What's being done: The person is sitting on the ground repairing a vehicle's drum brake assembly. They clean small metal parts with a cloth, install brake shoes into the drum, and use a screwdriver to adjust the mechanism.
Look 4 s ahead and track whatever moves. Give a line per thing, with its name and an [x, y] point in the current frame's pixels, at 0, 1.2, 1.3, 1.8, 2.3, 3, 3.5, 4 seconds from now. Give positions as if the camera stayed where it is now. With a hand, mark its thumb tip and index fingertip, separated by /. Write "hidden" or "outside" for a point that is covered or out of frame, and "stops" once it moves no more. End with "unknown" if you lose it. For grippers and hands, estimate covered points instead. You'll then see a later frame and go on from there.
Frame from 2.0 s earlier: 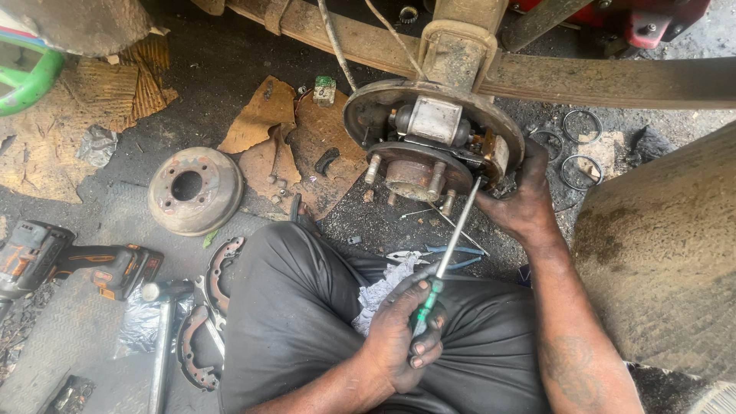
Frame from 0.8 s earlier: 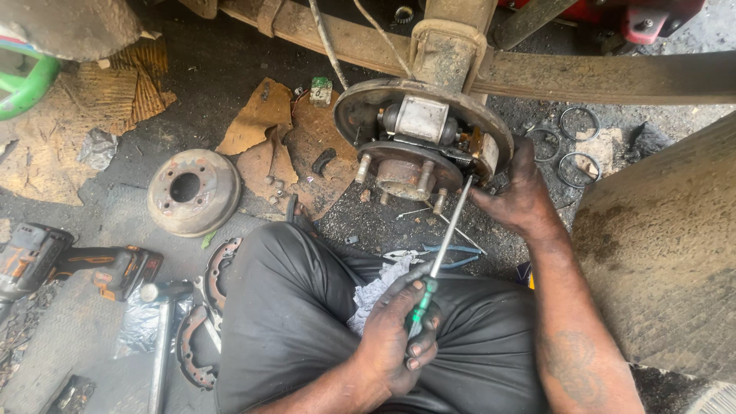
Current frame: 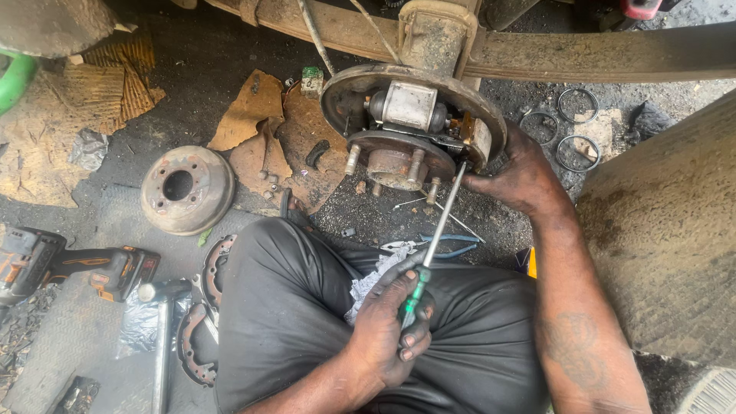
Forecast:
green-handled screwdriver: [431, 251] [431, 249] [430, 250] [422, 249] [357, 305] [336, 299] stops
left hand: [410, 277]/[425, 269] [409, 275]/[421, 276] [409, 273]/[420, 276] [396, 271]/[409, 273] [329, 345]/[330, 314] [317, 337]/[318, 308] stops
right hand: [455, 182]/[473, 119] [449, 181]/[466, 109] [448, 182]/[467, 109] [458, 179]/[491, 117] [454, 177]/[522, 130] [457, 185]/[514, 150] [453, 188]/[459, 200] [456, 190]/[461, 205]

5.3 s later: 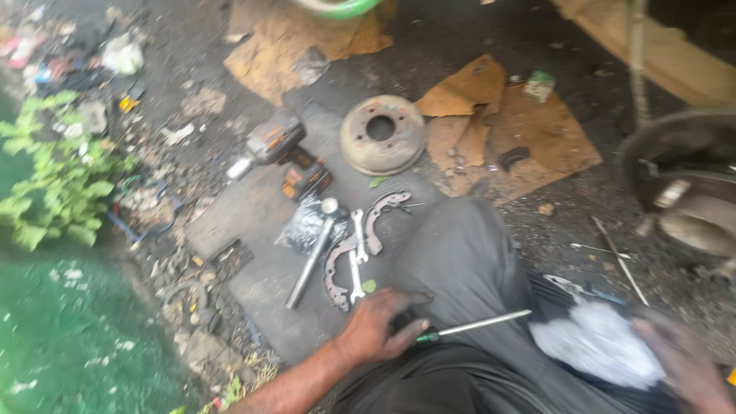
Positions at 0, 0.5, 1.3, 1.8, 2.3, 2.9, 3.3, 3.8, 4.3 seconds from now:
green-handled screwdriver: [466, 328] [456, 327] [442, 326] stops
crumpled white cloth: [598, 345] [545, 307] [566, 259] stops
worn gray brake shoe: [376, 212] [376, 212] [375, 208] [383, 199] [433, 263] [441, 295] [445, 288] [447, 274] [439, 271]
small metal spring clip: [408, 206] [408, 206] [408, 206] [432, 237] [465, 281] [456, 300] [459, 286] [464, 270] [450, 267]
left hand: [424, 326]/[426, 299] [516, 343]/[528, 308] [376, 208]/[377, 189] [376, 214]/[378, 190] [423, 290]/[442, 258] [465, 317]/[427, 282] [458, 269]/[438, 268] [468, 237]/[442, 255] [462, 231]/[446, 246]
right hand: [616, 316]/[614, 311] [541, 300]/[549, 287] [550, 288]/[567, 282] [505, 249]/[502, 233] [456, 284]/[453, 299] [453, 320]/[458, 307] [457, 306]/[460, 292] [458, 278]/[461, 275] [449, 278]/[451, 273]

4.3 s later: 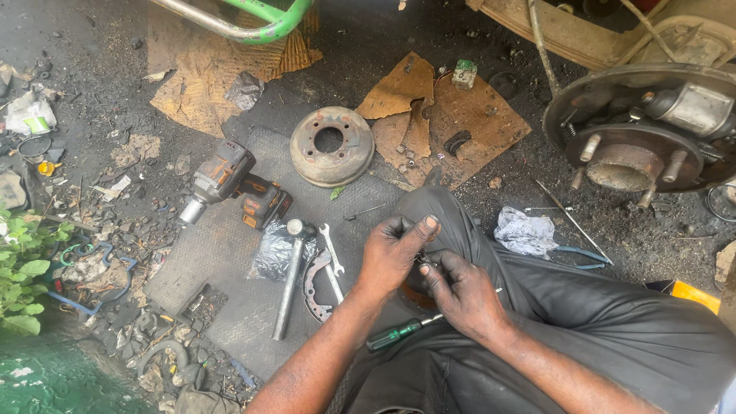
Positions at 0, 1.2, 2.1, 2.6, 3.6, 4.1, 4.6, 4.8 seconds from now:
crumpled white cloth: [526, 232] [526, 232] [526, 232] [525, 227] [543, 260] [512, 250] [526, 268] [500, 256]
worn gray brake shoe: [415, 267] [340, 226] [372, 201] [355, 211] stops
small metal spring clip: [424, 262] [472, 250] [564, 265] [552, 253] hidden hidden hidden hidden
left hand: [429, 223]/[418, 240] [355, 184]/[355, 183] [415, 167]/[412, 155] [513, 238]/[526, 230] [545, 271]/[532, 240] [499, 218]/[502, 213] [537, 268]/[544, 244] [502, 219]/[504, 207]
right hand: [426, 270]/[427, 265] [478, 253]/[469, 247] [577, 269]/[574, 261] [573, 251]/[571, 246] [565, 281]/[567, 278] [553, 283]/[546, 279] [554, 267]/[553, 257] [536, 272]/[531, 262]

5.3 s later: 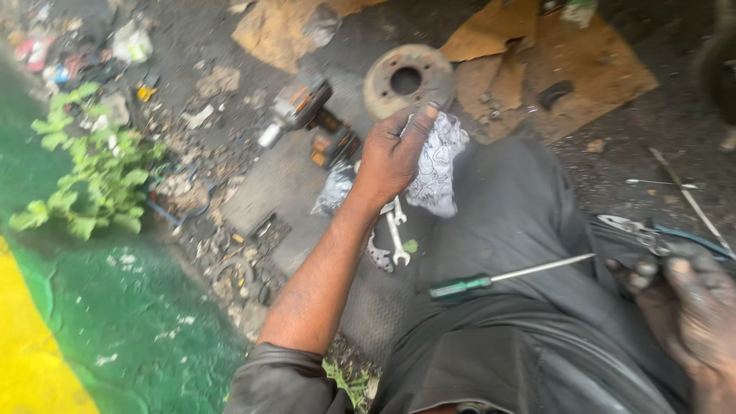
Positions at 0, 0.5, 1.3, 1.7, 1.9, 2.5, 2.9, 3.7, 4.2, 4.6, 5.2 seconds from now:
green-handled screwdriver: [508, 276] [508, 276] [473, 230] [579, 279] [566, 280] [489, 276] stops
crumpled white cloth: [435, 164] [394, 179] hidden hidden hidden [405, 205] stops
red-brown brake shoe with pale lining: hidden hidden outside outside outside outside [709, 363] [654, 299] [639, 295] [646, 284] [609, 278]
small metal spring clip: [655, 251] [652, 273] hidden hidden hidden outside outside [660, 303] [644, 293] [636, 304] [607, 305]
left hand: [430, 113]/[437, 123] [411, 184]/[381, 173] [465, 227]/[466, 214] [601, 282]/[615, 272] [602, 290]/[614, 278] outside [718, 363]/outside [631, 303]/[649, 265] [603, 296]/[629, 263] [647, 308]/[646, 265] [611, 302]/[611, 280]
right hand: [674, 263]/[664, 272] [663, 295]/[647, 283] outside outside outside outside outside [679, 324]/[655, 307] [657, 307]/[633, 293] [646, 315]/[641, 288] [604, 316]/[579, 304]

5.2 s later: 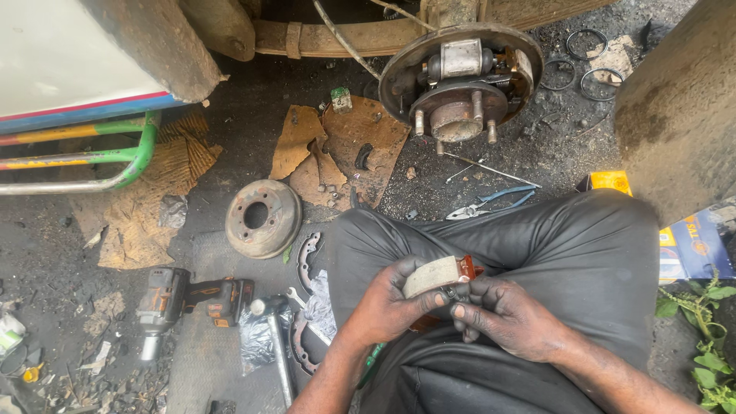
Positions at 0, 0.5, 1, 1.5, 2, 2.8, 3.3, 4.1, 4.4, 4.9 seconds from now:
red-brown brake shoe with pale lining: [435, 282] [419, 288] [416, 294] [408, 293] [394, 290] [400, 281] stops
small metal spring clip: [453, 298] [443, 293] [440, 304] [428, 300] [417, 296] [430, 279] [430, 270] [436, 268] stops
left hand: [442, 299]/[439, 281] [431, 300]/[426, 280] [425, 307]/[422, 286] [418, 307]/[416, 290] [407, 299]/[401, 290] [407, 285]/[405, 273] [408, 282]/[403, 270] [415, 286]/[413, 274] [412, 284]/[410, 270] [416, 278]/[412, 267]
right hand: [456, 308]/[444, 308] [456, 292]/[446, 312] [452, 290]/[443, 321] [441, 297]/[427, 332] [428, 296]/[429, 325] [445, 284]/[427, 296] [433, 278]/[431, 261] [443, 260]/[441, 271] [442, 280]/[442, 261] [438, 278]/[439, 261]

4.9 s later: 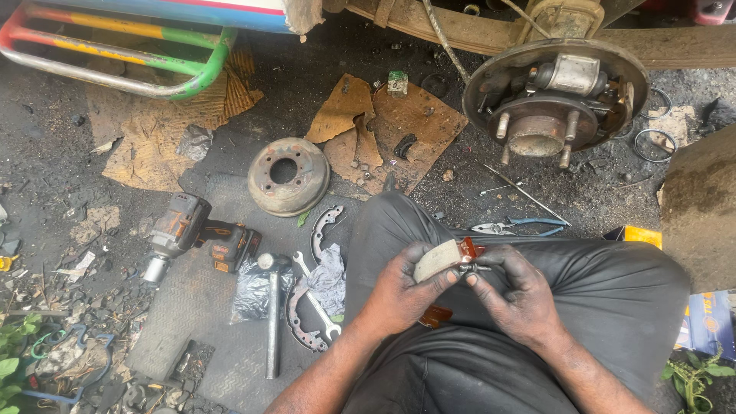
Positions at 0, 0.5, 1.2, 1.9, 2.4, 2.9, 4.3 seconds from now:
crumpled white cloth: [328, 282] [328, 282] [328, 282] [311, 274] [457, 260] [455, 266] [467, 289]
red-brown brake shoe with pale lining: [438, 269] [431, 269] [308, 312] [326, 307] [376, 281] [416, 273] [429, 283]
small metal spring clip: [470, 267] [463, 259] [410, 258] [352, 258] [411, 244] hidden hidden
left hand: [454, 276]/[449, 263] [445, 264]/[442, 254] [302, 267]/[308, 271] [322, 262]/[337, 242] [382, 248]/[389, 241] [433, 266]/[429, 248] [450, 303]/[452, 283]
right hand: [471, 281]/[475, 265] [481, 260]/[472, 258] [458, 283]/[454, 267] [394, 306]/[381, 270] [479, 256]/[475, 237] [464, 259]/[463, 245] [479, 280]/[482, 272]

